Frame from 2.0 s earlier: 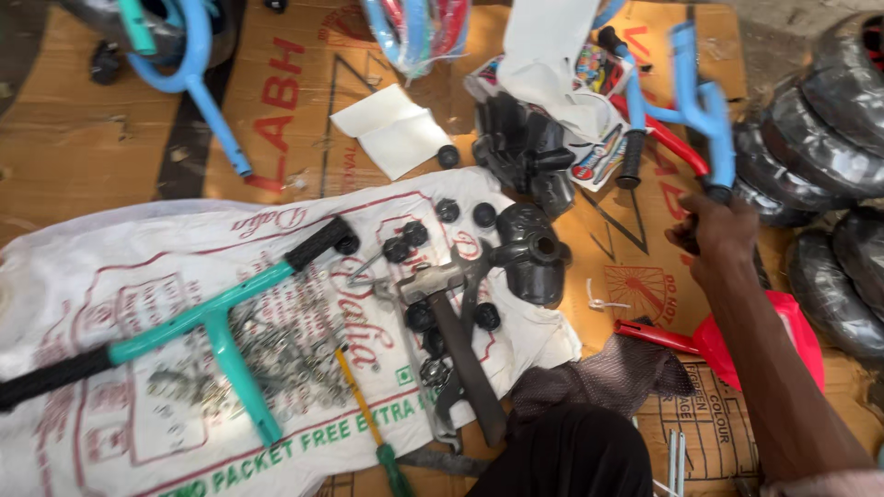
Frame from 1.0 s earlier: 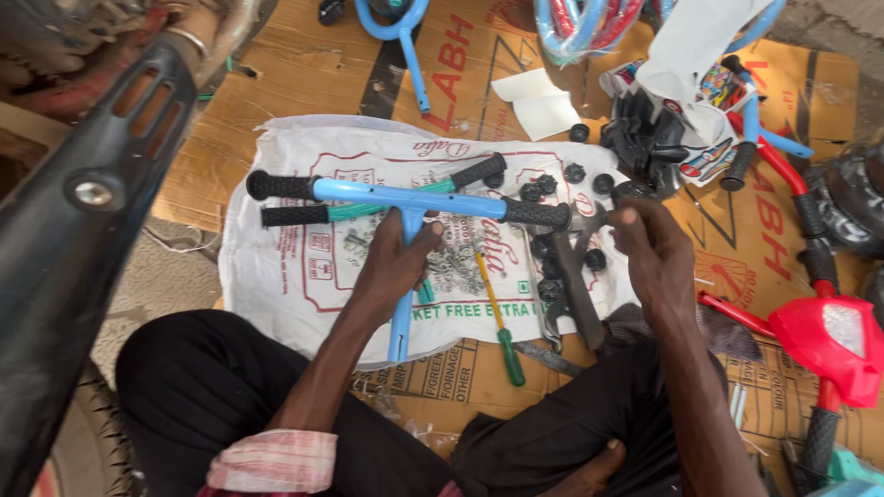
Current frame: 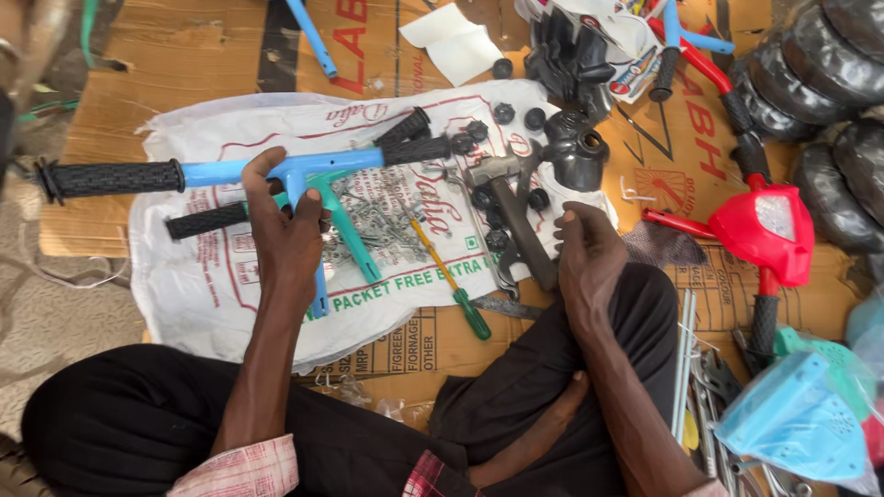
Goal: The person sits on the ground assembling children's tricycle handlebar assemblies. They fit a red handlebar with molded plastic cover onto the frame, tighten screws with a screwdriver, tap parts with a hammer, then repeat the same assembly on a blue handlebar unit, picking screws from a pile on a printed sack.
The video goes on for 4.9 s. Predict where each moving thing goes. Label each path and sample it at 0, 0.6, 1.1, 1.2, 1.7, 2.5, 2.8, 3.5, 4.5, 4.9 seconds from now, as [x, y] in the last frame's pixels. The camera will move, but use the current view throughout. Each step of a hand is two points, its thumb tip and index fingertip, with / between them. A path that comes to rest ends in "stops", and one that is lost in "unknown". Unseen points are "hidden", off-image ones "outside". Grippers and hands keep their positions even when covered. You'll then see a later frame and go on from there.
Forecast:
blue T-shaped handlebar with black grips: [293, 167] [306, 182] [290, 181] stops
blue plastic headlight cover: [794, 417] [813, 408] [567, 257] [460, 228] [362, 207] [378, 203] [369, 211] [398, 194] [445, 177] [457, 176]
clear plastic bag: [785, 422] [813, 408] [567, 272] [469, 246] [373, 209] [371, 205] [360, 216] [413, 224] [327, 248] [378, 260]
left hand: [317, 194]/[281, 150] [321, 215]/[294, 191] [391, 200]/[410, 186] [391, 208]/[412, 186] [323, 171]/[344, 165] [379, 196]/[371, 174] [397, 208]/[359, 178] [366, 215]/[353, 166] [279, 190]/[290, 199] [359, 195]/[369, 202]
right hand: [569, 215]/[566, 208] [740, 415]/[865, 425] [585, 299]/[584, 241] [530, 239]/[506, 218] [449, 186]/[448, 176] [436, 194]/[442, 193] [413, 213]/[419, 201] [492, 198]/[486, 192] [518, 180]/[500, 185] [491, 190]/[494, 193]

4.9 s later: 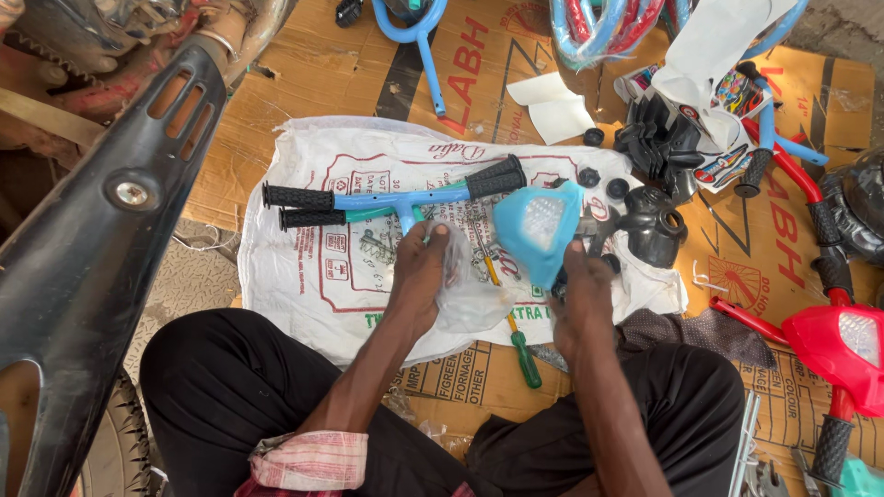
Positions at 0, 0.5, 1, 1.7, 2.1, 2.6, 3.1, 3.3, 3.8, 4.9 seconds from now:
blue T-shaped handlebar with black grips: [402, 200] [402, 200] [403, 201] [418, 177] [455, 190] [475, 210] [477, 223] [474, 224] [438, 210] [414, 188]
blue plastic headlight cover: [539, 228] [541, 243] [541, 243] [527, 234] [550, 181] [512, 177] [488, 223] [485, 223] [447, 205] [415, 186]
clear plastic bag: [467, 290] [562, 326] [675, 302] [707, 305] stops
left hand: [450, 227]/[456, 235] [466, 244]/[457, 233] [424, 225]/[394, 228] [416, 186]/[434, 204] [451, 199]/[466, 227] [481, 217]/[487, 250] [484, 230]/[443, 227] [484, 231]/[436, 213] [439, 193]/[428, 202] [411, 171]/[393, 174]
right hand: [572, 248]/[569, 251] [599, 321]/[593, 305] [611, 326]/[647, 350] [558, 266]/[533, 205] [575, 176]/[578, 163] [550, 159]/[551, 152] [536, 230]/[518, 219] [538, 235]/[520, 224] [535, 235]/[546, 208] [525, 299]/[528, 281]

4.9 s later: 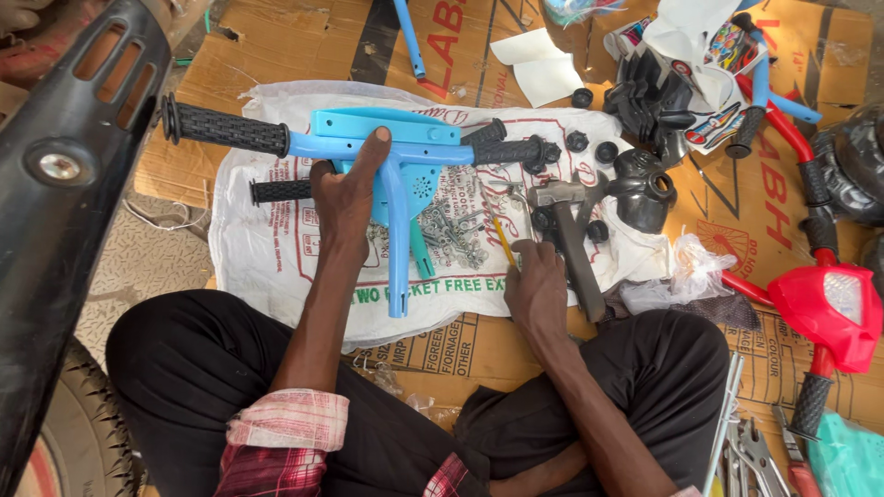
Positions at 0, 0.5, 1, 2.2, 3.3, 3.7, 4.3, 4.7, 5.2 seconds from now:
blue T-shaped handlebar with black grips: [389, 153] [404, 162] [423, 174] [423, 177] [438, 180] [433, 177] [440, 170] [439, 172] [430, 181]
blue plastic headlight cover: [392, 152] [408, 154] [430, 160] [434, 163] [441, 159] [436, 154] [443, 150] [440, 152] [431, 161]
left hand: [386, 136]/[369, 141] [403, 147]/[380, 149] [437, 165]/[416, 157] [434, 187]/[415, 177] [413, 198]/[407, 164] [401, 192]/[398, 161] [406, 176]/[407, 147] [402, 179]/[406, 162] [431, 178]/[421, 161]
right hand: [512, 268]/[514, 250] [480, 255]/[479, 247] [483, 196]/[483, 190] [467, 203]/[504, 190] [486, 203]/[530, 189] [479, 195]/[514, 159] [486, 189]/[526, 175] [487, 195]/[531, 138] [476, 203]/[502, 154]

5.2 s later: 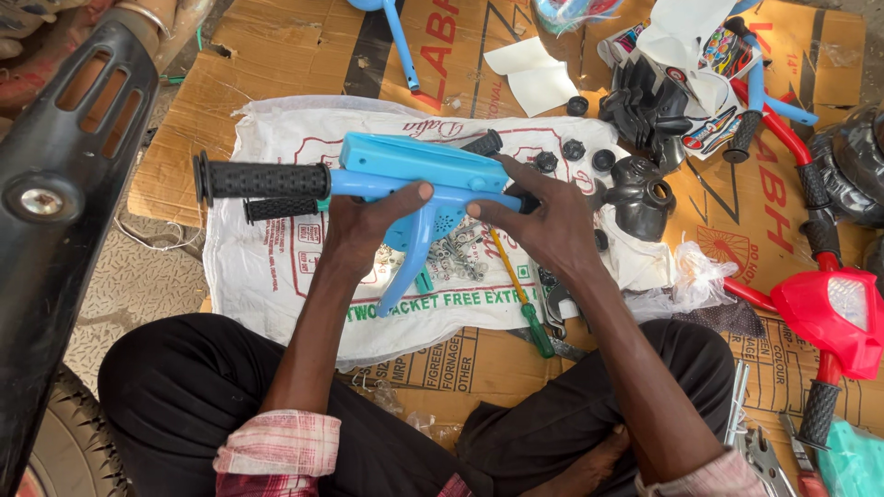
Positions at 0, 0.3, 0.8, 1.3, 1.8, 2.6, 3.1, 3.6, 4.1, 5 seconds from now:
blue T-shaped handlebar with black grips: [425, 196] [425, 188] [416, 167] [419, 170] [413, 169] [416, 171] [415, 171] [415, 172] [418, 171] [413, 176]
blue plastic headlight cover: [427, 174] [428, 167] [418, 140] [420, 143] [412, 144] [416, 145] stops
yellow screwdriver with green handle: [522, 297] [522, 297] [522, 297] [522, 297] [518, 307] [504, 306] [501, 299] [505, 292] [522, 260] [525, 262]
left hand: [426, 194]/[416, 176] [434, 179]/[421, 164] [431, 161]/[409, 152] [428, 158]/[408, 150] [420, 159]/[407, 149] [422, 162]/[405, 141] [425, 163]/[408, 145] [424, 162]/[410, 145] [423, 164]/[411, 145] [422, 169]/[412, 157]
right hand: [473, 218]/[497, 166] [462, 207]/[491, 166] [453, 187]/[460, 187] [483, 236]/[499, 229] [538, 302]/[529, 301] [526, 330]/[537, 295] [522, 327]/[532, 292] [526, 322]/[535, 291] [567, 296]/[564, 265] [557, 296]/[561, 266]

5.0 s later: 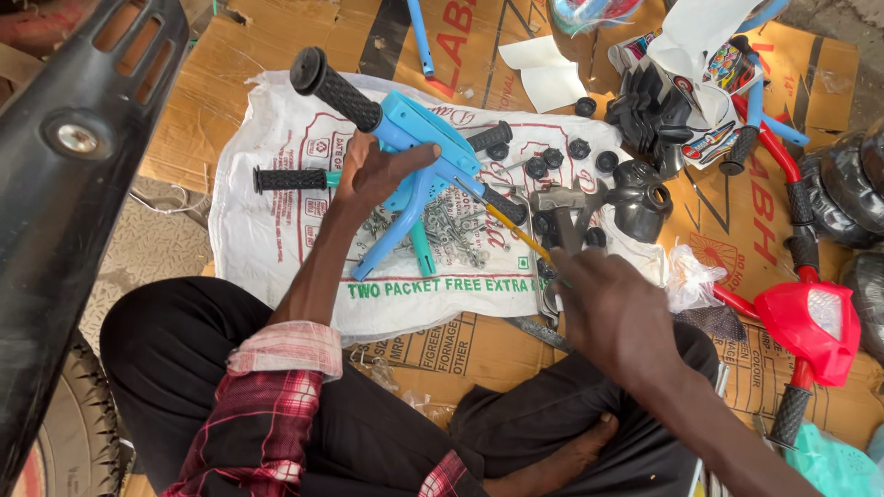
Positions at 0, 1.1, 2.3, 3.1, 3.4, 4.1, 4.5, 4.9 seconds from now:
blue T-shaped handlebar with black grips: [425, 160] [422, 153] [412, 140] [413, 138] [417, 141] [463, 142] [462, 144] [406, 184]
blue plastic headlight cover: [430, 135] [427, 125] [431, 113] [427, 108] [432, 111] [476, 124] [459, 129] [422, 120]
yellow screwdriver with green handle: [536, 248] [471, 327] stops
left hand: [436, 154]/[426, 141] [436, 152]/[408, 103] [443, 161]/[419, 114] [438, 161]/[425, 119] [442, 161]/[421, 128] [480, 163]/[451, 87] [477, 166]/[451, 88] [428, 191]/[428, 116]
right hand: [559, 287]/[564, 258] [469, 248]/[473, 247] [431, 154]/[431, 147] [425, 141]/[435, 137] [430, 143]/[435, 144] [480, 150]/[487, 48] [485, 152]/[451, 84] [433, 179]/[395, 129]

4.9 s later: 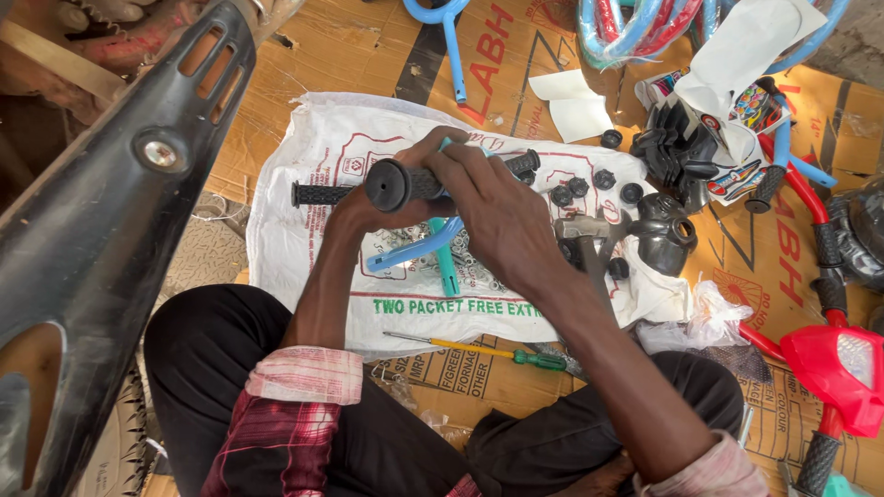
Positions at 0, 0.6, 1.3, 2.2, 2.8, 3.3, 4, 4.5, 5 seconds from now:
blue T-shaped handlebar with black grips: [439, 207] [456, 213] [457, 176] [470, 179] [474, 180] [473, 181] [465, 160] stops
blue plastic headlight cover: [459, 148] [487, 183] [470, 151] [477, 158] [478, 157] [478, 157] [466, 134] stops
yellow screwdriver with green handle: [497, 353] [497, 353] [497, 353] [588, 343] [527, 317] [526, 305] [509, 286] [520, 300] [515, 293]
left hand: [459, 215]/[463, 143] [472, 224]/[476, 159] [481, 190]/[459, 124] [482, 191]/[464, 119] [483, 194]/[467, 117] [481, 193]/[464, 120] [466, 168]/[448, 104] stops
right hand: [466, 204]/[435, 155] [475, 218]/[494, 220] [465, 198]/[480, 186] [586, 365]/[593, 348] [523, 353]/[534, 315] [531, 358]/[538, 313] [504, 330]/[513, 288] [509, 327]/[523, 303] [538, 313]/[517, 307]

